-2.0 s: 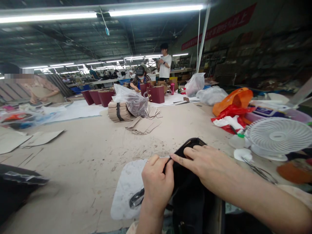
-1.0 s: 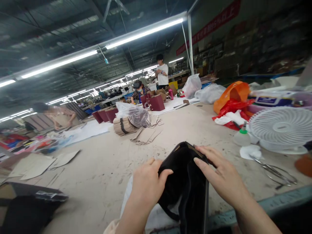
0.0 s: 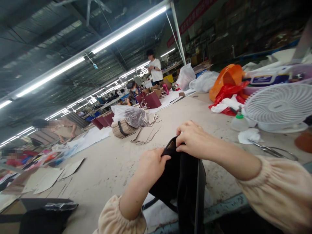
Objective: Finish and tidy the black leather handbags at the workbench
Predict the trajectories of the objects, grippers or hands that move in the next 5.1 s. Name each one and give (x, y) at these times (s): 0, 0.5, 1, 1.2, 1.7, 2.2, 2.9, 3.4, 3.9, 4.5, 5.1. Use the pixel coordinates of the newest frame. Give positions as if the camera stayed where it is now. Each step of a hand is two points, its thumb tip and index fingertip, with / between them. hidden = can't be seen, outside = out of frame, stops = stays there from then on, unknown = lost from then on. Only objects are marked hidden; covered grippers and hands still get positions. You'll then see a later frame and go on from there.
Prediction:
black leather handbag: (181, 182) (181, 180) (182, 178) (182, 178) (181, 178) (181, 179) (183, 177) (182, 178) (184, 191) (191, 204) (184, 193)
left hand: (168, 156)/(168, 157) (168, 155)/(166, 162) (168, 154)/(166, 161) (169, 154)/(166, 162) (168, 155)/(165, 162) (170, 156)/(165, 162) (175, 143)/(172, 148) (176, 141)/(172, 145) (177, 141)/(174, 145) (153, 175)/(147, 191) (189, 175)/(181, 165)
right hand: (177, 148)/(178, 149) (175, 142)/(178, 144) (175, 141)/(178, 143) (175, 140)/(178, 142) (174, 141)/(178, 142) (176, 140)/(179, 142) (185, 142)/(177, 128) (213, 159)/(207, 145) unknown

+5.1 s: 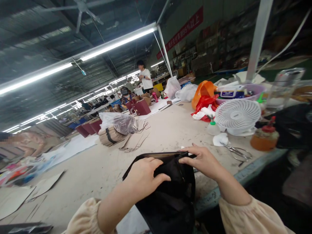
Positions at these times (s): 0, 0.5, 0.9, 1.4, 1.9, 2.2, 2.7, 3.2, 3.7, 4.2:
left hand: (169, 175)/(163, 167) (162, 164)/(156, 171) (160, 163)/(156, 172) (176, 158)/(180, 149) (175, 155)/(173, 157) (170, 156)/(170, 161) (172, 162)/(166, 166) (166, 154)/(164, 158) stops

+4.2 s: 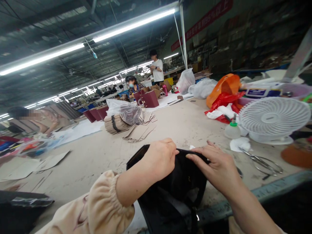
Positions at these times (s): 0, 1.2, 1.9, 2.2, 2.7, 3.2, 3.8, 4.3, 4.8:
black leather handbag: (171, 191) (162, 189) (163, 188) (162, 187) (165, 186) (163, 185) (160, 184) (177, 186) (180, 185)
left hand: (177, 150)/(174, 156) (160, 152)/(158, 155) (160, 151)/(158, 154) (159, 149)/(156, 154) (159, 149)/(157, 153) (159, 150)/(156, 155) (152, 149)/(148, 154) (167, 150)/(162, 155) (166, 156)/(160, 158)
right hand: (189, 157)/(188, 153) (175, 152)/(177, 156) (175, 150)/(176, 155) (174, 150)/(177, 156) (173, 154)/(175, 148) (167, 150)/(166, 150) (168, 149)/(171, 152) (185, 150)/(186, 152) (177, 150)/(179, 154)

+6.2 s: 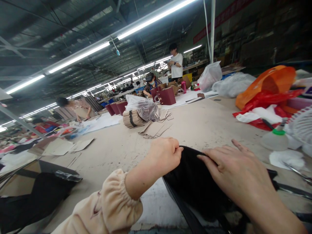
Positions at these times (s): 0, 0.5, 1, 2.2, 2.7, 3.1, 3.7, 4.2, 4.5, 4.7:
black leather handbag: (207, 194) (208, 193) (207, 195) (217, 199) (218, 198) (211, 199) (220, 199) stops
left hand: (181, 148)/(176, 153) (181, 149)/(176, 155) (180, 161)/(180, 158) (181, 154)/(176, 161) (182, 156)/(177, 163) (176, 172)/(178, 156) (178, 162)/(177, 164) (174, 155)/(172, 165) (173, 155)/(171, 164) (176, 159)/(173, 161)
right hand: (204, 155)/(204, 158) (194, 155)/(194, 149) (194, 151)/(197, 159) (202, 155)/(204, 161) (195, 153)/(193, 152) (195, 153)/(196, 157) (196, 152)/(197, 155) stops

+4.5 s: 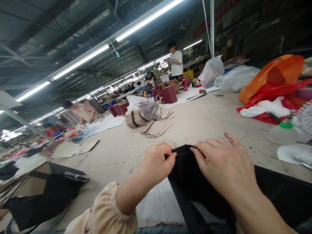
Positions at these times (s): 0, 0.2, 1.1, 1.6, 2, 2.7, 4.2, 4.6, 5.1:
black leather handbag: (220, 196) (222, 197) (224, 198) (223, 196) (222, 194) (221, 194) (217, 193) stops
left hand: (174, 153)/(172, 162) (177, 157)/(174, 159) (178, 149)/(175, 154) (177, 149)/(175, 154) (177, 149)/(176, 154) (177, 150)/(175, 154) (179, 157)/(177, 157) (177, 153)/(173, 161) (172, 144)/(173, 158)
right hand: (197, 148)/(197, 151) (197, 148)/(198, 151) (197, 148)/(198, 152) (193, 151)/(194, 148) (190, 149)/(189, 145) (191, 147)/(191, 152) (187, 148)/(185, 147) (187, 148)/(185, 147) (183, 152)/(180, 143)

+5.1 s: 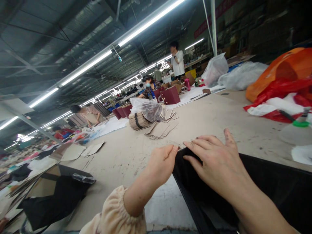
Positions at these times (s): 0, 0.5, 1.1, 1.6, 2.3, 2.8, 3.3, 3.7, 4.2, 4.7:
black leather handbag: (226, 195) (225, 195) (225, 196) (222, 194) (226, 194) (224, 195) (226, 196) (229, 196) (231, 197) (234, 199)
left hand: (177, 146)/(177, 160) (177, 165)/(178, 162) (176, 165)/(177, 165) (175, 165)/(179, 163) (176, 165)/(179, 167) (176, 161)/(174, 170) (176, 159)/(174, 169) (179, 159)/(176, 168) (178, 156)/(176, 164) (183, 156)/(182, 158)
right hand: (188, 154)/(185, 145) (188, 152)/(185, 152) (183, 156)/(177, 144) (181, 157)/(175, 157) (182, 155)/(178, 155) (182, 156)/(178, 156) (189, 157)/(183, 135) (187, 153)/(182, 143) (193, 152)/(187, 136) (204, 148)/(199, 140)

